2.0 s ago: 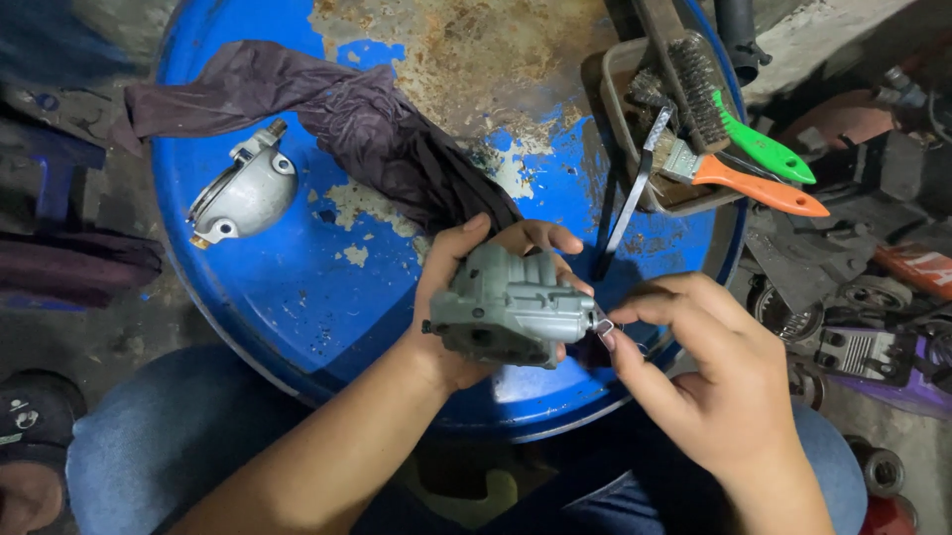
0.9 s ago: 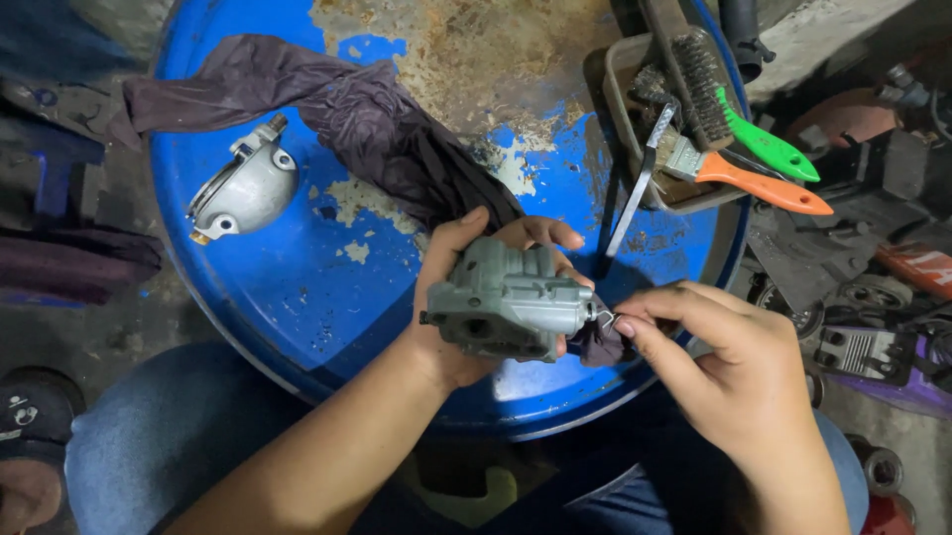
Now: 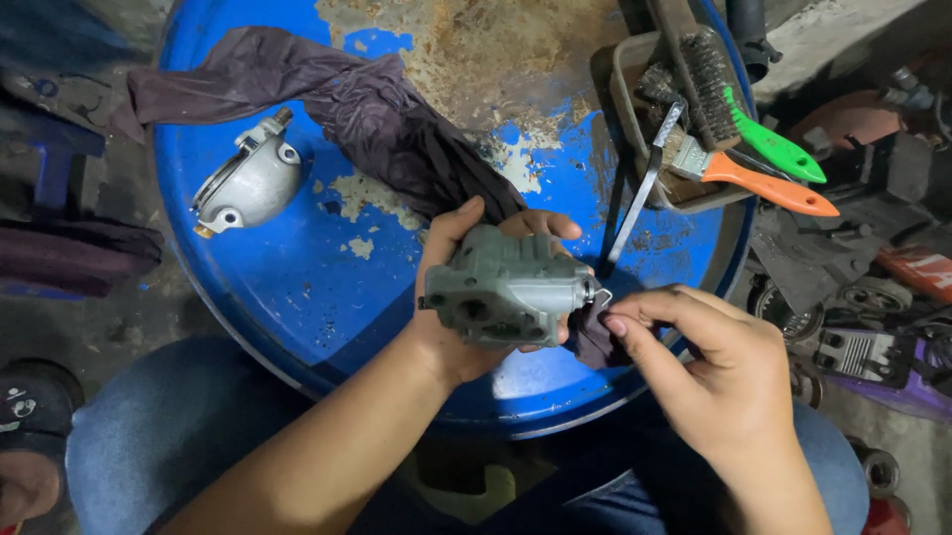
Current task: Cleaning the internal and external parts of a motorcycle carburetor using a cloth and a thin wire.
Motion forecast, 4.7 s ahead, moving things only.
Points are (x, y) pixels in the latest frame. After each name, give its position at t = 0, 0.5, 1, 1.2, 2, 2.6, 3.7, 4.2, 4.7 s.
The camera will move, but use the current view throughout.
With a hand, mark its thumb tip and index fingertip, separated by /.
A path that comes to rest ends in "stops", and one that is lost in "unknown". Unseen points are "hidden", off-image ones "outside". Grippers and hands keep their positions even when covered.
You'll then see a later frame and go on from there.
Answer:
thin metal wire: (604, 311) (602, 305) (615, 300) (613, 300) (606, 313) (608, 312) (604, 315) (611, 313) (635, 296)
right hand: (614, 322)/(616, 320) (611, 316)/(612, 318) (631, 313)/(625, 303) (634, 314)/(625, 305) (624, 329)/(610, 325) (623, 324)/(616, 319) (620, 326)/(619, 328) (630, 319)/(625, 316) (661, 301)/(655, 303)

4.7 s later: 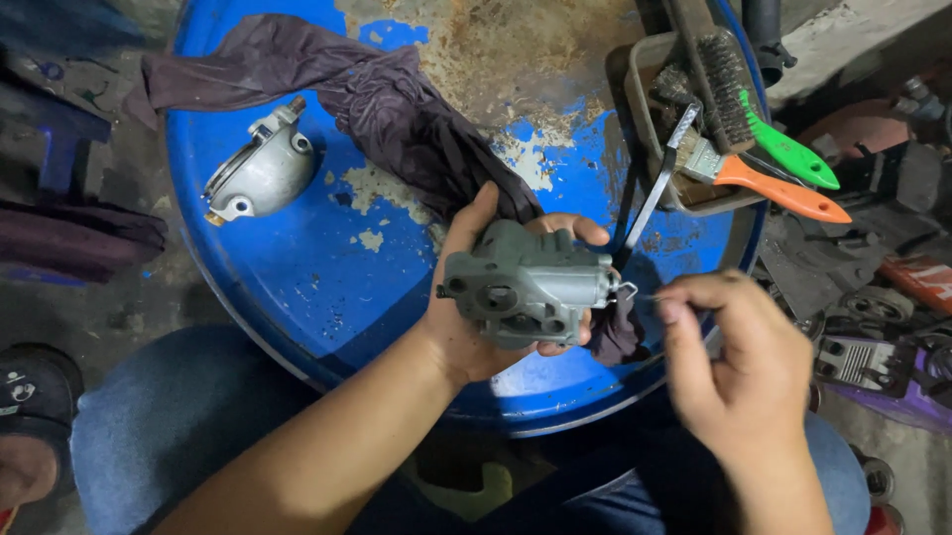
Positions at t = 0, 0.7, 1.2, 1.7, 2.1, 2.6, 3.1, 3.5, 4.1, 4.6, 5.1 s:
gray metal carburetor body: (525, 285) (512, 270) (501, 275) (504, 274) (510, 280) (513, 280) (513, 276) (510, 274) (515, 274) (527, 283) (534, 284)
thin metal wire: (649, 297) (632, 322) (660, 316) (638, 308) (621, 306) (612, 311) (624, 299) stops
left hand: (495, 186)/(602, 241) (482, 180)/(583, 225) (472, 184)/(583, 225) (482, 182)/(589, 228) (493, 183)/(593, 236) (493, 184)/(594, 234) (493, 185)/(593, 233) (489, 185)/(589, 228) (490, 185)/(591, 229) (494, 191)/(592, 230) (499, 192)/(592, 229)
right hand: (675, 302)/(669, 305) (656, 324)/(649, 329) (675, 311)/(662, 312) (658, 311)/(652, 308) (641, 312)/(638, 307) (626, 320)/(633, 315) (652, 306)/(640, 298) (649, 306)/(645, 303) (619, 307)/(630, 320) (641, 307)/(644, 312) (633, 310)/(639, 315)

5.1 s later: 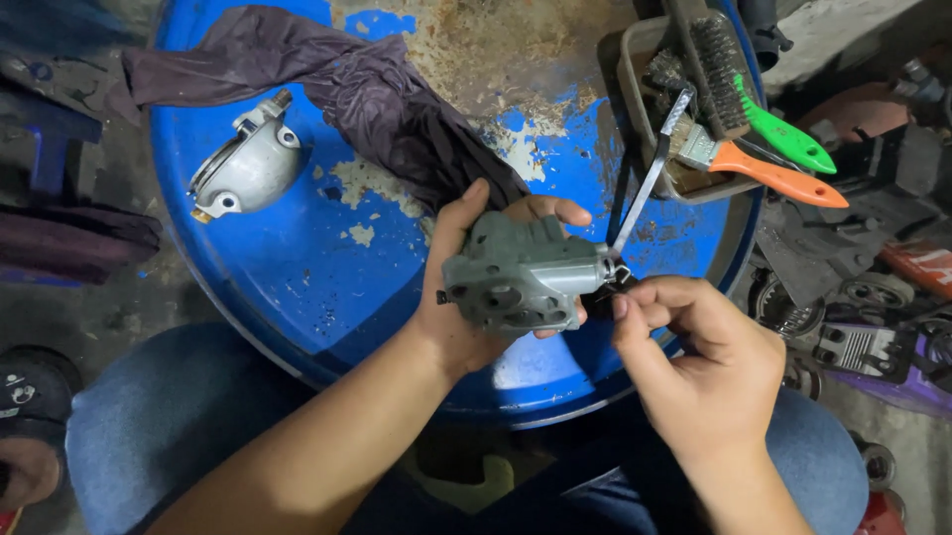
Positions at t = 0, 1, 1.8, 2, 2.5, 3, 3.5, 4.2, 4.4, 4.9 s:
gray metal carburetor body: (524, 275) (536, 278) (521, 271) (491, 263) (487, 260) (501, 276) (510, 306) (520, 310) (526, 309) (483, 254)
thin metal wire: (619, 288) (624, 286) (637, 272) (662, 256) (621, 276) (613, 285) hidden hidden hidden hidden
left hand: (486, 181)/(581, 218) (495, 188)/(581, 220) (481, 183)/(575, 217) (459, 172)/(565, 204) (462, 175)/(572, 202) (487, 181)/(598, 213) (494, 205)/(608, 233) (505, 215)/(608, 230) (512, 213)/(612, 233) (453, 169)/(561, 193)
right hand: (625, 299)/(631, 304) (621, 296)/(631, 301) (647, 284)/(653, 287) (679, 264)/(681, 267) (634, 287)/(639, 287) (631, 284)/(629, 291) (649, 271)/(632, 271) (648, 278)/(632, 279) (636, 287)/(625, 275) (636, 293)/(628, 280)

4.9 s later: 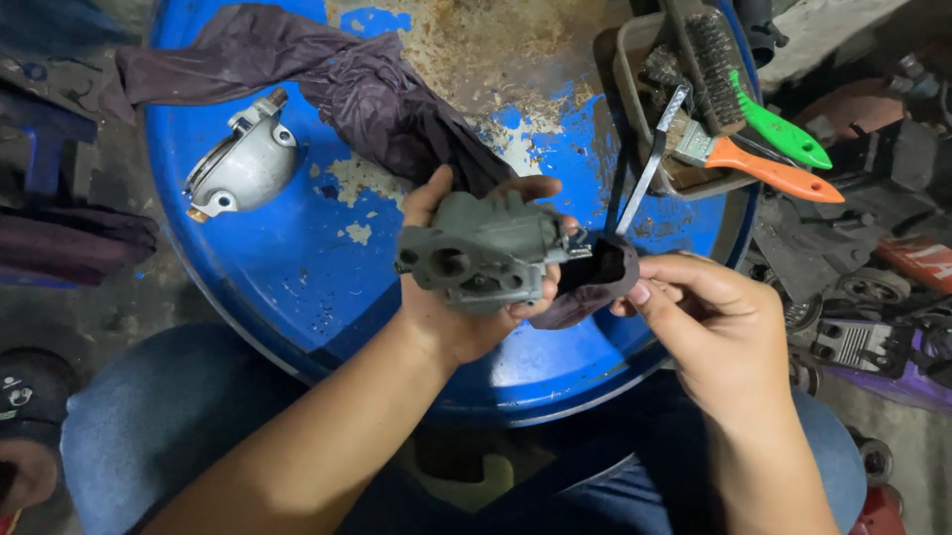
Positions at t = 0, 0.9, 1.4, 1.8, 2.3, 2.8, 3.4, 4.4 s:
gray metal carburetor body: (480, 251) (505, 265) (514, 267) (515, 271) (513, 274) (497, 272) (497, 278) (520, 288)
thin metal wire: hidden (626, 278) (620, 278) (616, 287) (618, 289) (611, 294) (602, 310) (631, 306)
left hand: (450, 167)/(558, 189) (470, 175)/(570, 199) (472, 178)/(571, 206) (472, 182)/(561, 211) (482, 185)/(567, 214) (473, 180)/(576, 214) (483, 184)/(576, 223) (502, 192)/(587, 222)
right hand: (634, 290)/(625, 276) (634, 288)/(633, 279) (633, 292)/(631, 285) (628, 298)/(624, 288) (636, 285)/(625, 286) (631, 288)/(621, 290) (629, 304)/(615, 308) (648, 293)/(620, 302)

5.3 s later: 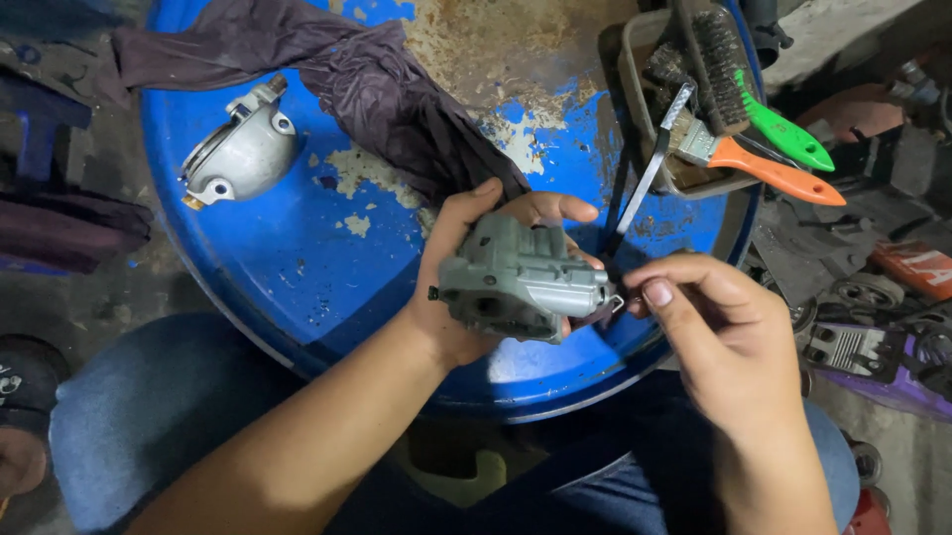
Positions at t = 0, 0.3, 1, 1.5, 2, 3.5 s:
gray metal carburetor body: (516, 279) (537, 296) (527, 289) (530, 287) (521, 281) (520, 274)
thin metal wire: (629, 300) (631, 310) (621, 304) (638, 312) (645, 319) (616, 305)
left hand: (500, 182)/(587, 214) (525, 201)/(603, 230) (518, 187)/(600, 226) (518, 190)/(583, 225) (509, 185)/(593, 216) (504, 178)/(590, 212)
right hand: (652, 284)/(633, 284) (629, 305)/(617, 305) (618, 308)/(621, 306) (624, 320)/(624, 305) (614, 321)/(617, 304) (609, 304)/(616, 307)

